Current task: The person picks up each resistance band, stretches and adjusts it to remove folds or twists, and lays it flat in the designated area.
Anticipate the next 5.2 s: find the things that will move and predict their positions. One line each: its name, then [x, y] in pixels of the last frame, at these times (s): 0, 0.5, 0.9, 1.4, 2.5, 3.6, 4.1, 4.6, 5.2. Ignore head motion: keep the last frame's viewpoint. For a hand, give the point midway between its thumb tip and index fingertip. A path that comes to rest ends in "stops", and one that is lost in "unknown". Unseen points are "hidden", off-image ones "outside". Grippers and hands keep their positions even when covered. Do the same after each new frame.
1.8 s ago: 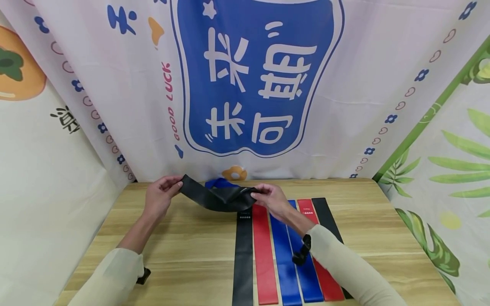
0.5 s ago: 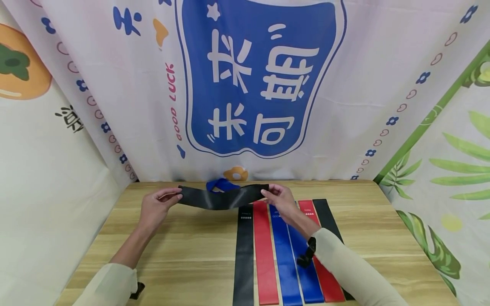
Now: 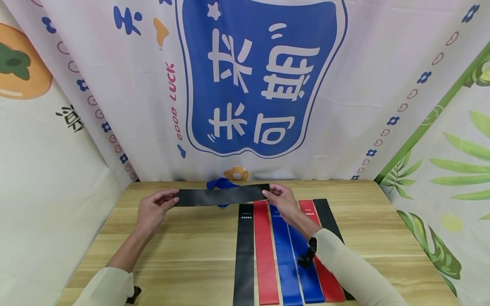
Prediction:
black resistance band: [223, 197] [220, 202] [219, 211] [219, 222] [220, 237] [222, 247] stops
left hand: [173, 195] [173, 204] [174, 219] [177, 240] [190, 279] [202, 292] [203, 297] [203, 299] [204, 269]
right hand: [257, 190] [256, 187] [253, 186] [248, 187] [234, 192] [226, 203] [225, 206] [225, 207] [229, 199]

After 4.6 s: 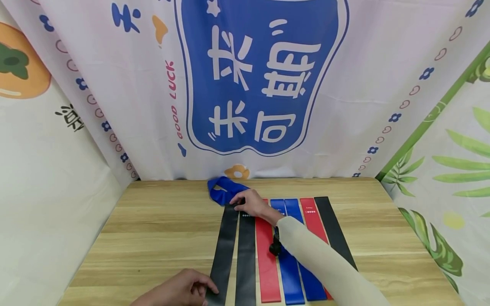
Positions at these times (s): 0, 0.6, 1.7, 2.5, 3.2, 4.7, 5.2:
left hand: [205, 297] [205, 268] [198, 193] [207, 190] [207, 189] [200, 189] [201, 192]
right hand: [226, 206] [230, 198] [241, 190] [235, 191] [234, 193] [253, 180] [254, 179]

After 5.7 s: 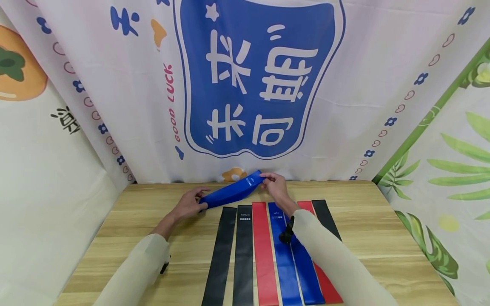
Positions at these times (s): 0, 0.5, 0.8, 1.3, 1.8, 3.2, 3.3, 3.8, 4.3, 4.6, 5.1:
blue resistance band: [232, 192] [232, 193] [233, 191] [232, 189] [232, 189] [229, 198] [227, 200] [216, 214] [203, 233] [198, 244] [197, 252]
left hand: [203, 197] [203, 196] [203, 197] [197, 196] [195, 196] [194, 216] [193, 220] [185, 242] [171, 270] [165, 283] [163, 292]
right hand: [255, 178] [258, 174] [258, 173] [258, 172] [259, 171] [254, 170] [252, 170] [239, 175] [222, 190] [216, 200] [213, 206]

